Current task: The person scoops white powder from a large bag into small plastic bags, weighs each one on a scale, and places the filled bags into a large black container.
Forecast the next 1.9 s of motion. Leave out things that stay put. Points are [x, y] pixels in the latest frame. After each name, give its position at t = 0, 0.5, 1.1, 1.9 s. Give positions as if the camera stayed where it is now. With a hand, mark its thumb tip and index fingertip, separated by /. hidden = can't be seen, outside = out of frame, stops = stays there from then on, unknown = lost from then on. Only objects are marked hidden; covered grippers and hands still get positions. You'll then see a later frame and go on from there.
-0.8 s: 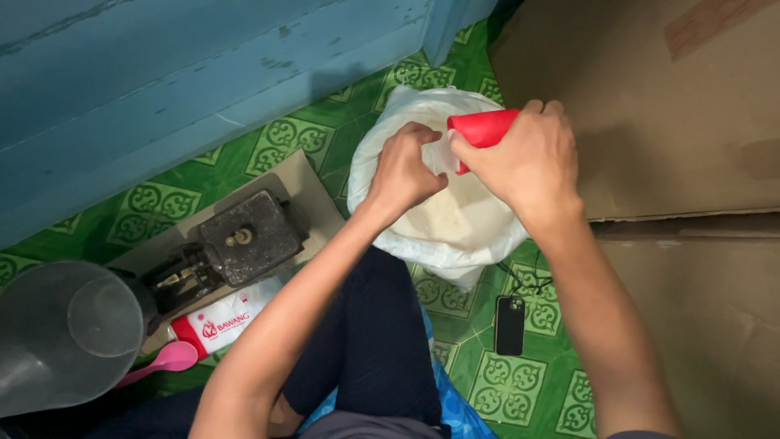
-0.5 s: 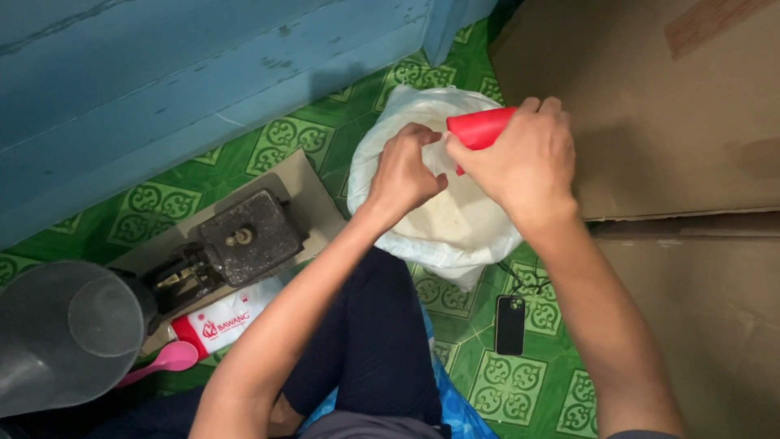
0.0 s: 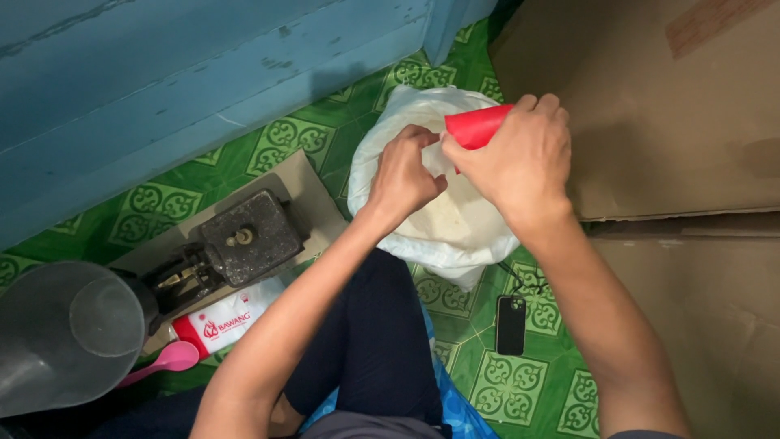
red plastic scoop: [478, 130] [492, 148] [466, 201] [466, 201]
left hand: [442, 179]/[438, 140] [432, 180]/[430, 140] [430, 178]/[430, 138] [414, 142]/[418, 133]
right hand: [445, 136]/[521, 116] [492, 136]/[525, 162] [454, 155]/[471, 144] [458, 151]/[455, 143]

